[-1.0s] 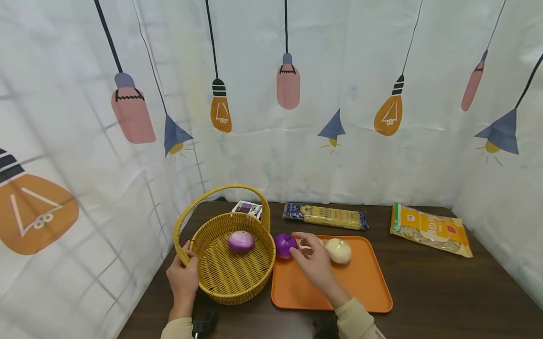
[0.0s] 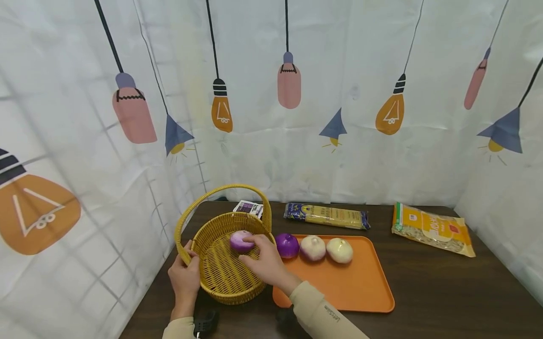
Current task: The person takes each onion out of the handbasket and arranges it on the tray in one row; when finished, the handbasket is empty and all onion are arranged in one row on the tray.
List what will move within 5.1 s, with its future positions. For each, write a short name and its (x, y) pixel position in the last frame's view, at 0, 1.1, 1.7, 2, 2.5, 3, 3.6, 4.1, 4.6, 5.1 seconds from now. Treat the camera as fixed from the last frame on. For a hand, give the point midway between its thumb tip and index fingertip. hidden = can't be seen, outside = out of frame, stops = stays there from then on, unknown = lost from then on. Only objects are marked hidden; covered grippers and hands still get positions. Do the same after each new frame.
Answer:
purple onion: (242, 241) (242, 240) (241, 240) (240, 243) (239, 245) (239, 241) (239, 245) (249, 246) (262, 244) (272, 246)
right hand: (232, 250) (230, 236) (228, 240) (227, 244) (227, 247) (225, 242) (223, 247) (235, 248) (248, 245) (262, 247)

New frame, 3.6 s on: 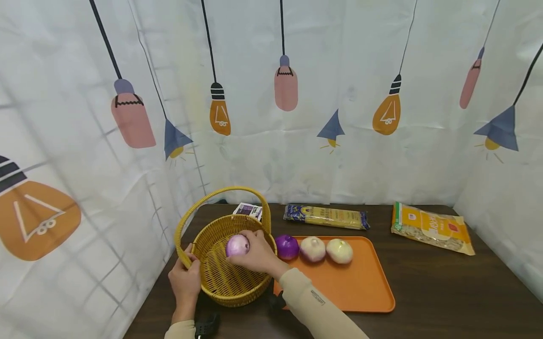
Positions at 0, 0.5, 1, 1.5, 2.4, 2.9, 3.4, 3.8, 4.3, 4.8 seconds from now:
purple onion: (238, 247) (248, 248) (261, 246) (271, 247) (304, 250) (323, 253) (343, 252) (352, 251) (369, 249) (374, 250)
right hand: (223, 249) (235, 251) (248, 246) (261, 249) (294, 252) (314, 256) (334, 251) (343, 251) (362, 249) (367, 251)

